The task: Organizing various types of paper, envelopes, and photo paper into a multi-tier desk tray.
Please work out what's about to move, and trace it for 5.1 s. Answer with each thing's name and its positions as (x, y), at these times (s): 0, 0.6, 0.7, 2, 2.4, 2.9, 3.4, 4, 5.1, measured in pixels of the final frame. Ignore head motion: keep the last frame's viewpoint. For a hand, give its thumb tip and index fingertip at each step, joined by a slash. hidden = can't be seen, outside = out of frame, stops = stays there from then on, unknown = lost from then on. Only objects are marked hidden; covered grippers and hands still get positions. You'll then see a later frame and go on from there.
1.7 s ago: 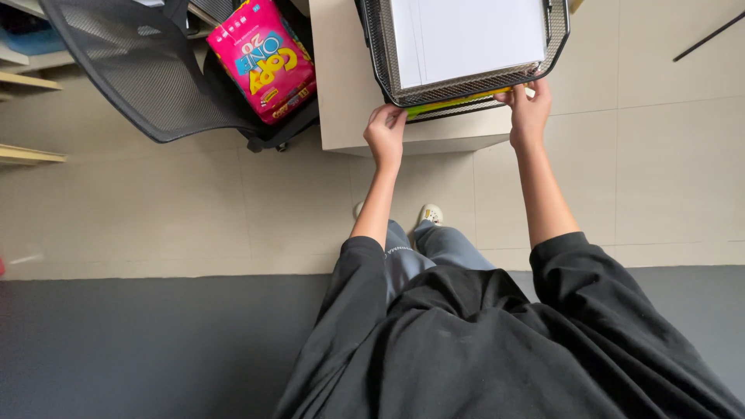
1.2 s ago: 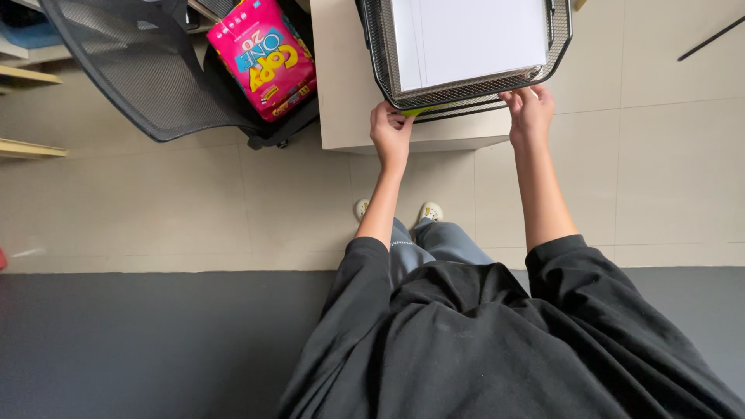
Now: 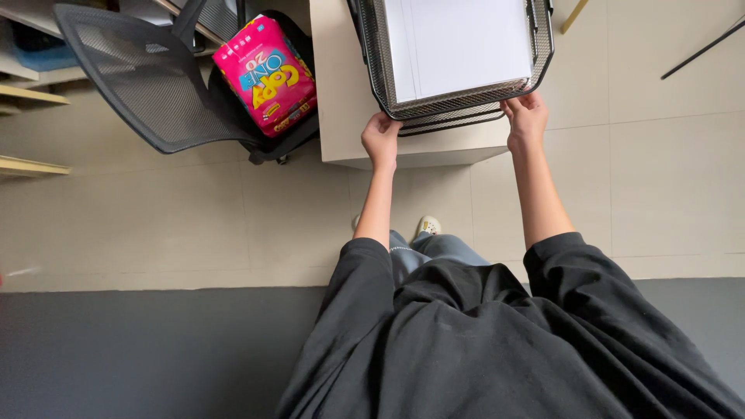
black mesh multi-tier paper tray: (454, 49) (454, 49) (454, 49) (500, 98) (744, 134) outside outside outside outside
left hand: (398, 118)/(393, 113) (395, 117)/(389, 115) (392, 120)/(385, 116) (330, 92)/(347, 104) (397, 117)/(411, 130) (492, 33)/(506, 48) outside outside outside
right hand: (509, 91)/(513, 84) (507, 89)/(510, 83) (512, 91)/(516, 84) (580, 72)/(562, 77) (706, 98)/(678, 103) outside outside outside outside

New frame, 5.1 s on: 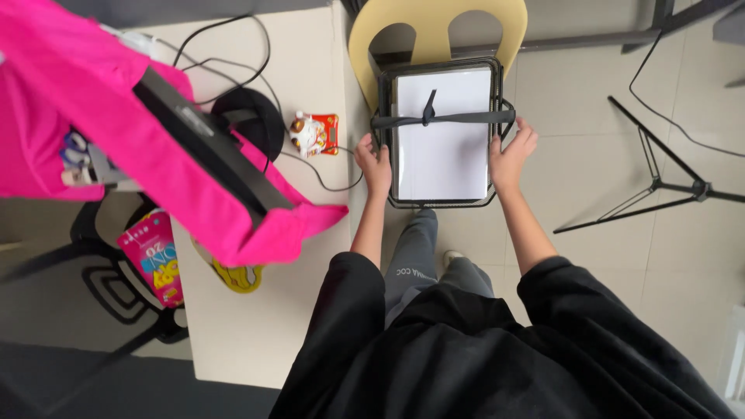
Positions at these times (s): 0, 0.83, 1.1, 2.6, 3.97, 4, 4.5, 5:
black mesh multi-tier paper tray: (441, 135) (400, 214) (400, 214) hidden hidden hidden hidden hidden
pink Copy One paper pack with blue label: (154, 256) (154, 256) (154, 256) (154, 256) (154, 256) (154, 256) (195, 111) (208, 120)
black mesh-back office chair: (105, 291) (105, 291) (105, 291) (105, 291) (145, 129) (148, 126) (146, 136) (146, 136)
left hand: (384, 146)/(369, 135) (347, 376)/(341, 369) (350, 406)/(346, 396) (162, 332)/(162, 324) (182, 138)/(181, 135) (186, 137)/(185, 133) (225, 131)/(216, 124) (222, 140)/(208, 132)
right hand: (496, 136)/(517, 117) (378, 343)/(362, 328) (368, 380)/(353, 365) (172, 314)/(160, 299) (157, 188)/(150, 160) (164, 185)/(158, 159) (251, 145)/(258, 135) (254, 133)/(270, 122)

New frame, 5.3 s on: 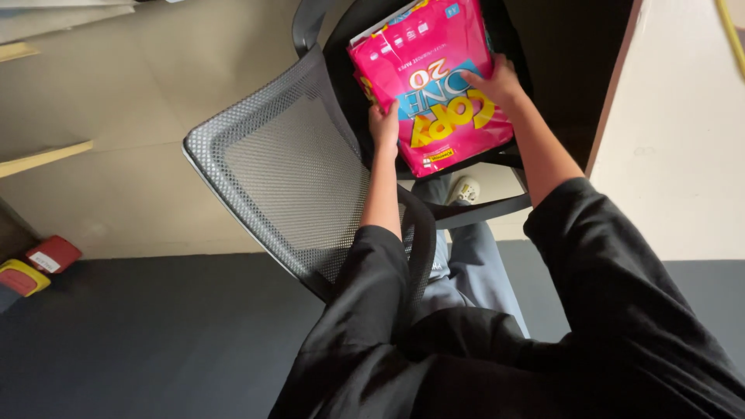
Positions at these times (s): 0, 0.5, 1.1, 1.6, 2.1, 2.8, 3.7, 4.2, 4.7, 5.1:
pink Copy One paper pack with blue label: (433, 86) (438, 91) (418, 80) (556, 118) (617, 148) (640, 151) (642, 204) (629, 206) stops
left hand: (395, 100)/(388, 100) (399, 101)/(396, 101) (385, 91)/(378, 80) (561, 152)/(549, 135) (627, 223)/(623, 213) (637, 224)/(646, 217) (561, 228)/(561, 219) (576, 228)/(568, 209) (593, 241)/(586, 218) (584, 231)/(581, 220)
right hand: (461, 75)/(487, 54) (467, 94)/(484, 76) (492, 107)/(503, 85) (723, 143)/(716, 123) (684, 140)/(704, 116) (624, 174)/(647, 143) (616, 290)/(647, 283) (628, 293)/(634, 292) (612, 286)/(646, 284) (619, 289)/(643, 288)

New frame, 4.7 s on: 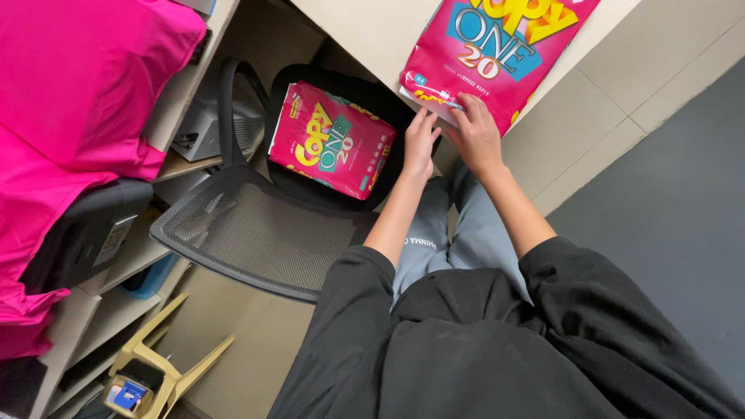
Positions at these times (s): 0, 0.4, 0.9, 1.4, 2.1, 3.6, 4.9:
pink Copy One paper pack with blue label: (495, 47) (493, 49) (490, 49) outside stops
stack of white paper sheets: hidden hidden hidden (423, 130) (325, 174) outside outside
left hand: (432, 115)/(429, 103) (429, 114)/(429, 108) (434, 112)/(438, 108) (404, 138)/(403, 131) (284, 169)/(288, 147) (370, 14)/(361, 9) (243, 213)/(235, 215)
right hand: (449, 131)/(454, 109) (452, 129)/(455, 114) (454, 123)/(457, 118) (420, 162)/(419, 148) (347, 122)/(326, 99) outside (320, 172)/(293, 156)

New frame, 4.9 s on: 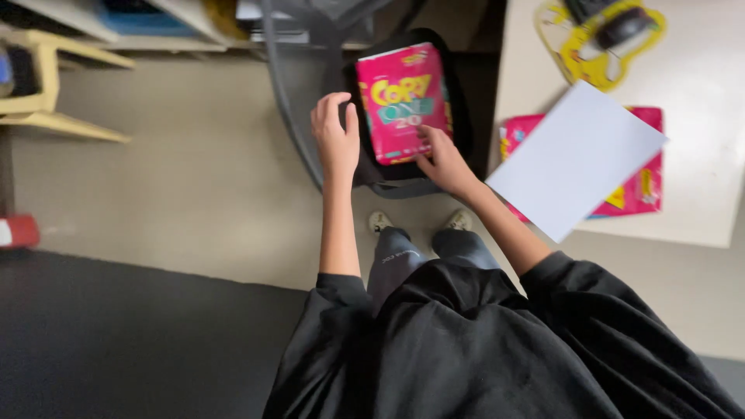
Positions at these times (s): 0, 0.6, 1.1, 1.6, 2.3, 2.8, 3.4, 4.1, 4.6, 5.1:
black mesh-back office chair: (349, 99) (353, 87) (332, 93) (272, 142) (222, 182) (198, 162) (162, 116) (132, 99) stops
left hand: (353, 106)/(347, 97) (319, 95)/(312, 86) (303, 116)/(287, 106) (254, 174)/(247, 172) (226, 216)/(219, 216) (199, 186)/(190, 187) (160, 133)/(149, 130) (138, 114)/(100, 102) (261, 118)/(247, 101) (304, 7)/outside
right hand: (418, 159)/(422, 126) (307, 136)/(309, 100) (294, 156)/(290, 122) (262, 215)/(249, 185) (248, 252)/(221, 222) (217, 226)/(189, 198) (161, 175)/(147, 145) (185, 137)/(172, 100) (277, 95)/(272, 71) outside

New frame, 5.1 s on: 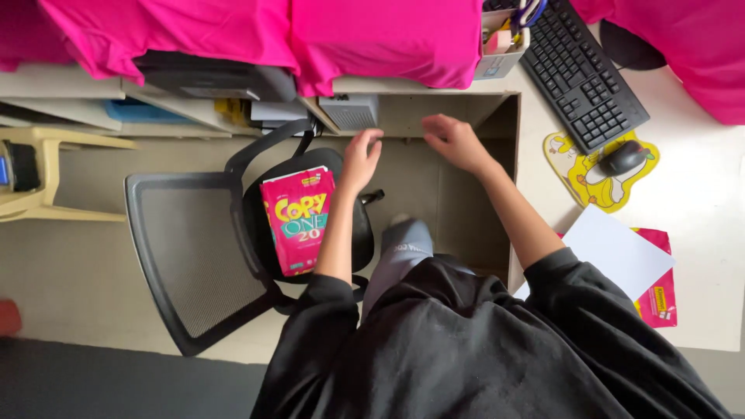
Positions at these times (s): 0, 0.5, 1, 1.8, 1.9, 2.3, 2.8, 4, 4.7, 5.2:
stack of white paper sheets: (608, 258) (608, 258) (608, 258) (608, 258) (608, 258) (608, 258) (608, 258) (594, 328) (607, 344) (602, 337)
pink cloth printer cover: (387, 41) (387, 41) (422, 41) (424, 59) (420, 59) (411, 61) (387, 70) stops
left hand: (379, 143)/(378, 133) outside outside outside outside outside (462, 57)/(474, 27) (546, 312)/(542, 304) (548, 311)/(542, 309) (581, 309)/(578, 298)
right hand: (427, 139)/(426, 123) (456, 16)/outside outside outside outside outside (481, 65)/(496, 26) (590, 368)/(608, 371) (614, 381)/(621, 378) (607, 387)/(608, 378)

